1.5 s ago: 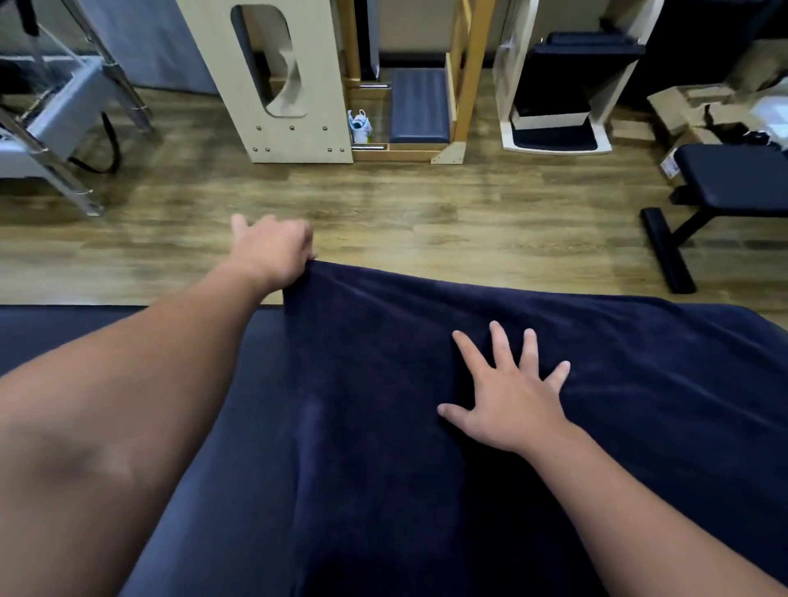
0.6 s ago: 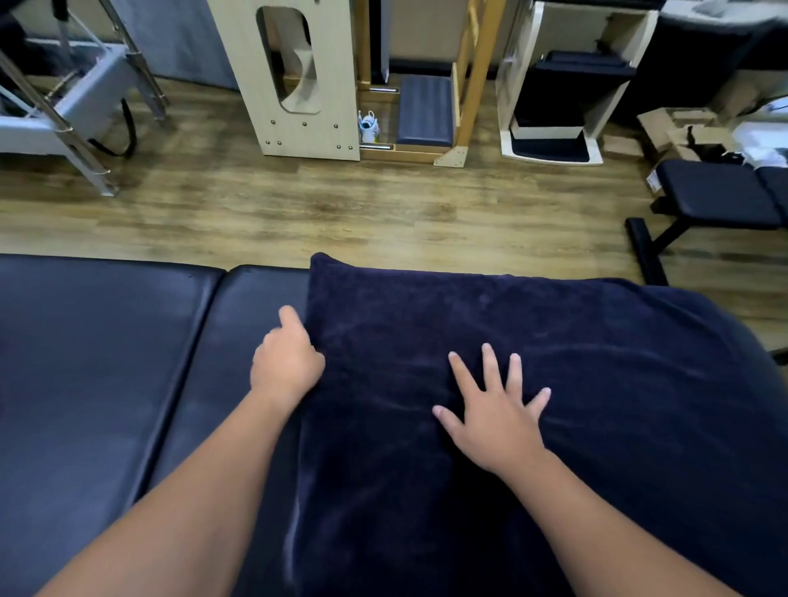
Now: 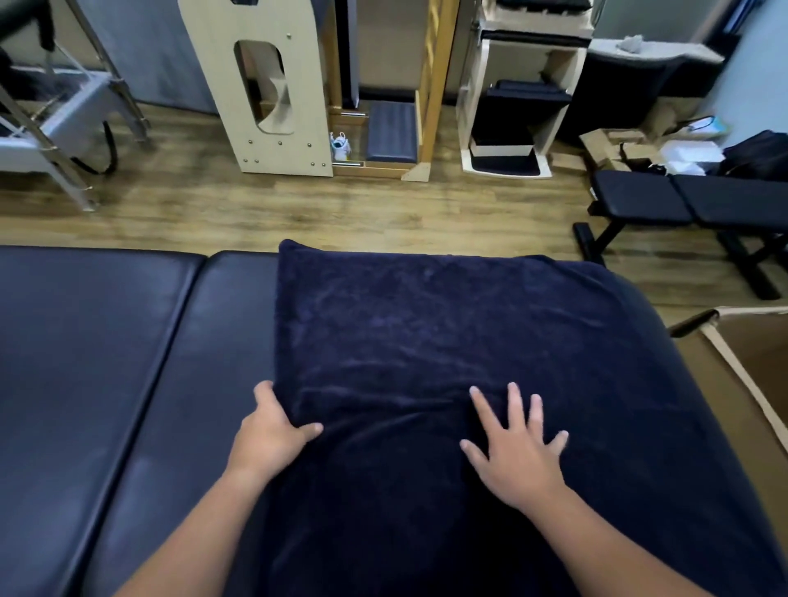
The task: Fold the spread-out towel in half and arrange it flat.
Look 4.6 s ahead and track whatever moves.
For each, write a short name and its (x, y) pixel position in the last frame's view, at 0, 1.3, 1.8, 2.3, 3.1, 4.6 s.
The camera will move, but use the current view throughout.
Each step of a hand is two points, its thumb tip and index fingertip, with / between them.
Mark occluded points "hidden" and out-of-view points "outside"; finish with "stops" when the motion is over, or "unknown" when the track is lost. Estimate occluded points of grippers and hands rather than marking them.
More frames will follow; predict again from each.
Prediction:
navy towel with white logo: (480, 406) (462, 457) (457, 459) (463, 453) (456, 337) (435, 395)
left hand: (317, 427)/(275, 392) outside outside (267, 553)/(292, 529) (322, 309)/(332, 290) (327, 422)/(339, 401)
right hand: (463, 437)/(479, 387) outside outside (628, 566)/(614, 562) (552, 319)/(542, 304) (548, 446)/(565, 457)

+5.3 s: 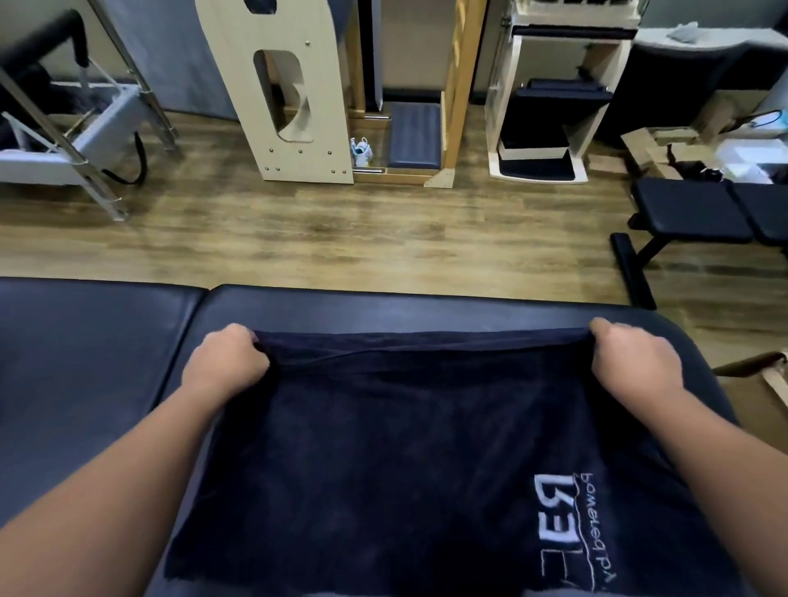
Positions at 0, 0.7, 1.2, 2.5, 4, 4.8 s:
navy towel with white logo: (437, 462) (408, 446) (390, 446) (326, 477) (503, 436) (555, 442)
left hand: (249, 358)/(257, 352) (246, 351)/(249, 351) (240, 350)/(238, 357) (173, 564)/(169, 553) (533, 367)/(541, 343) (580, 357)/(589, 360)
right hand: (615, 356)/(605, 350) (438, 351)/(441, 339) (440, 327)/(442, 330) (236, 336)/(242, 323) (650, 364)/(657, 369) (622, 360)/(639, 367)

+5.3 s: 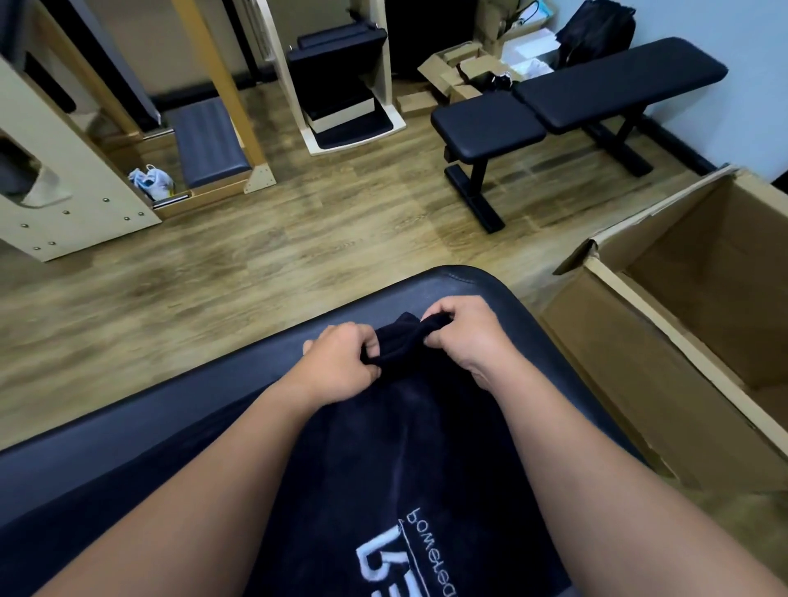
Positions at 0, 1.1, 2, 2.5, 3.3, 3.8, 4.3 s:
navy towel with white logo: (369, 486) (333, 506) (367, 531) (388, 525) outside outside outside
left hand: (377, 367)/(372, 358) (391, 409)/(381, 353) (449, 430)/(462, 403) (429, 375)/(439, 368) (156, 505)/(171, 496) outside outside
right hand: (428, 345)/(422, 328) (392, 435)/(400, 391) (532, 572)/(551, 527) (546, 518)/(541, 495) outside outside outside

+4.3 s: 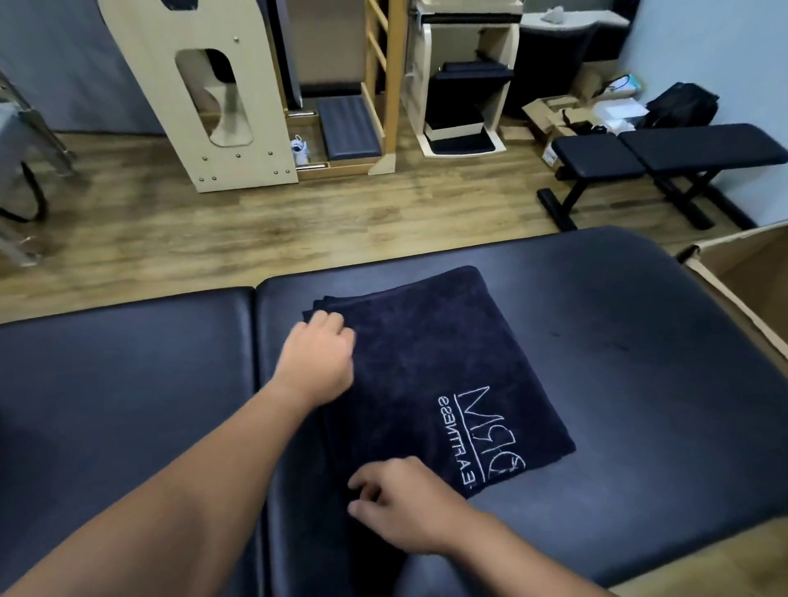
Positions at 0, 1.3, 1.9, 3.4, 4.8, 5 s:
navy towel with white logo: (431, 382) (472, 351) (455, 366) (460, 397) (434, 302) (434, 302)
left hand: (344, 355)/(338, 352) (439, 311)/(426, 287) (400, 360)/(380, 329) (391, 492)/(395, 471) (384, 317)/(342, 296) (389, 314)/(357, 299)
right hand: (350, 503)/(351, 481) (476, 355)/(472, 318) (447, 340)/(442, 292) (568, 455)/(537, 425) (461, 260)/(467, 260) (447, 274)/(457, 262)

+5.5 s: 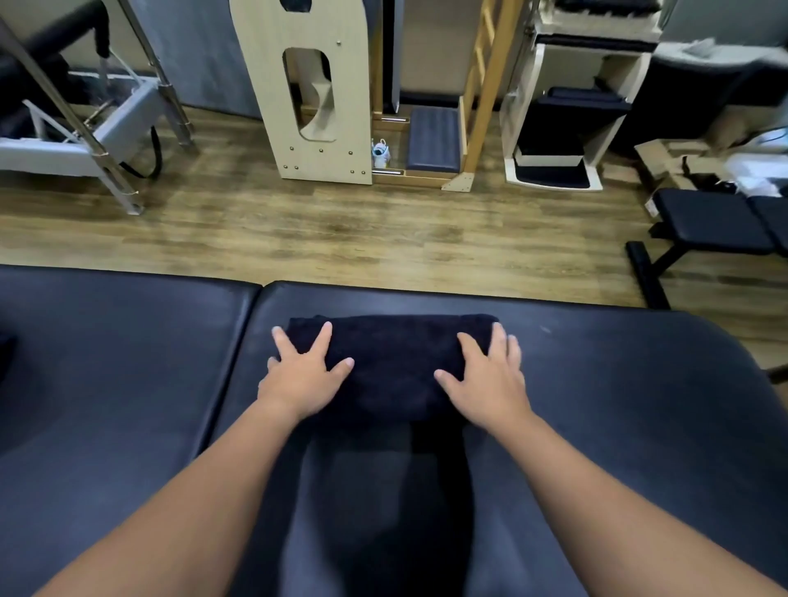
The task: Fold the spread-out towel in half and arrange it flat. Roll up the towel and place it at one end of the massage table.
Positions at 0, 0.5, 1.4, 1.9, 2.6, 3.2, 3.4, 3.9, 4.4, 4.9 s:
navy towel with white logo: (394, 367) (418, 397) (664, 360) (672, 346) (684, 342) stops
left hand: (350, 360)/(326, 323) (352, 390)/(345, 350) (629, 349)/(608, 314) (660, 349)/(618, 317) (558, 522)/(533, 525) outside outside outside outside outside
right hand: (438, 372)/(462, 334) (485, 425)/(492, 368) (787, 378)/(774, 326) (740, 369)/(748, 338) (632, 517)/(615, 476) outside outside outside outside outside

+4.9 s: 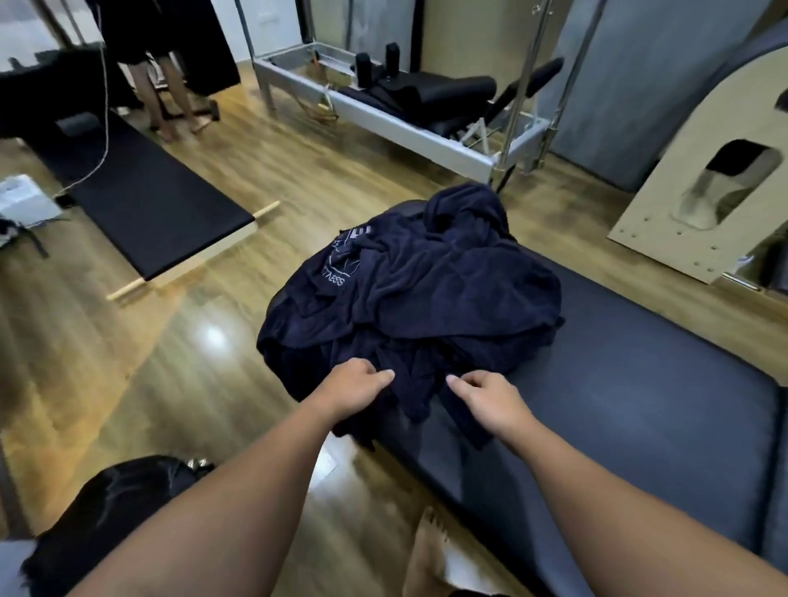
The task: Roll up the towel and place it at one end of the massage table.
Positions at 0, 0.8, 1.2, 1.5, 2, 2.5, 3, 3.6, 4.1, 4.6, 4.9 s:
navy towel with white logo: (412, 302) (411, 299) (422, 302) (442, 297) (549, 377) (590, 421) (634, 468) (776, 530) (718, 532) outside outside
left hand: (393, 370)/(375, 393) (423, 298)/(415, 291) (483, 299)/(477, 301) (543, 333)/(535, 333) (740, 457)/(724, 458) (681, 451)/(665, 428) (755, 465)/(717, 445) outside outside outside outside
right hand: (450, 373)/(456, 385) (526, 329)/(524, 312) (581, 387)/(576, 376) (667, 447)/(655, 425) outside outside (770, 558)/outside outside outside outside outside

